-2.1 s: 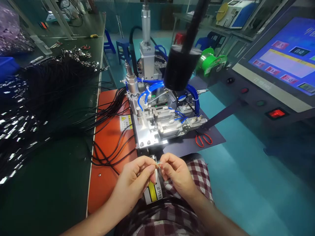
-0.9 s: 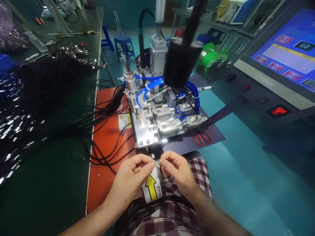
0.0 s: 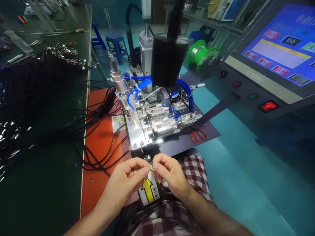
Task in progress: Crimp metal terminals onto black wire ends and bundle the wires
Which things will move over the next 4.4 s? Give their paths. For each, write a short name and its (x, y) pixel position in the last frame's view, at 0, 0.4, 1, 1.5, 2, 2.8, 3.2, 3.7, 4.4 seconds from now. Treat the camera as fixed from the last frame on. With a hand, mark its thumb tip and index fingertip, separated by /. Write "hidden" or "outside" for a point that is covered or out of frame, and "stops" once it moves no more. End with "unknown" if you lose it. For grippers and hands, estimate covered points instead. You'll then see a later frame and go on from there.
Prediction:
black cable with stripped wire ends: (152, 168) (153, 170) (151, 166) (150, 158) stops
left hand: (150, 167)/(150, 172) (154, 168)/(152, 174) (152, 167)/(150, 168) (142, 167)/(148, 163) (136, 167)/(148, 158) stops
right hand: (154, 163)/(156, 170) (155, 162)/(157, 169) (154, 164)/(155, 169) (155, 154)/(158, 160) (151, 154)/(154, 159) stops

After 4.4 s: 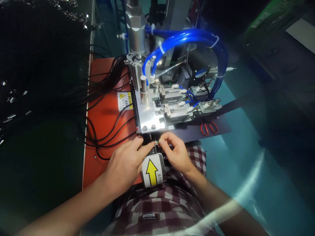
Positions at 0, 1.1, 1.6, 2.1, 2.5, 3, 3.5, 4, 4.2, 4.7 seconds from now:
left hand: (143, 150)/(154, 143) (144, 151)/(153, 143) (144, 152)/(153, 143) (145, 151)/(153, 143) (145, 151)/(153, 143) (145, 151)/(153, 143) (144, 151)/(153, 143) (142, 152)/(152, 145) (139, 152)/(151, 146) (140, 151)/(150, 148)

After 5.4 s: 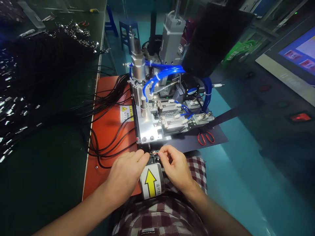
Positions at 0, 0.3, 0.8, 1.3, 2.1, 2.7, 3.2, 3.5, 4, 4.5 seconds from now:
left hand: (141, 161)/(148, 158) (139, 164)/(148, 156) (139, 167)/(148, 159) (144, 161)/(153, 155) (145, 162)/(153, 154) (146, 162)/(153, 153) stops

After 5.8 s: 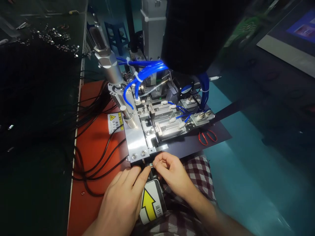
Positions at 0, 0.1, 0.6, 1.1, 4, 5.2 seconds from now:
left hand: (138, 182)/(149, 167) (138, 183)/(149, 167) (125, 199)/(136, 177) (121, 205)/(120, 179) unknown

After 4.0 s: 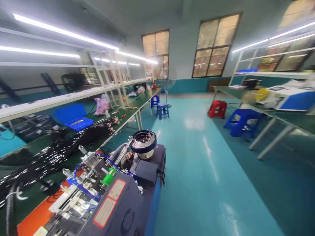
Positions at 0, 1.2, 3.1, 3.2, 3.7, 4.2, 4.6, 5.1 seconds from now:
orange-handled scissors: (123, 117) (123, 117) (125, 127) (124, 129) (123, 141) (126, 142) (126, 142) (123, 141)

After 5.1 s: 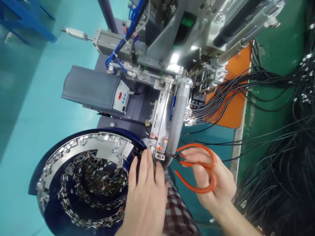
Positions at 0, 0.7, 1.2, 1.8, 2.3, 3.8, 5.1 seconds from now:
orange-handled scissors: (193, 167) (180, 173) (200, 175) (181, 160) (172, 162) (186, 169) (176, 178)
right hand: (194, 166)/(188, 161) (183, 172)/(180, 173) (208, 174)/(200, 173) (186, 163)/(182, 154) (172, 165)/(168, 157) (192, 174)/(186, 164) (179, 183)/(171, 177)

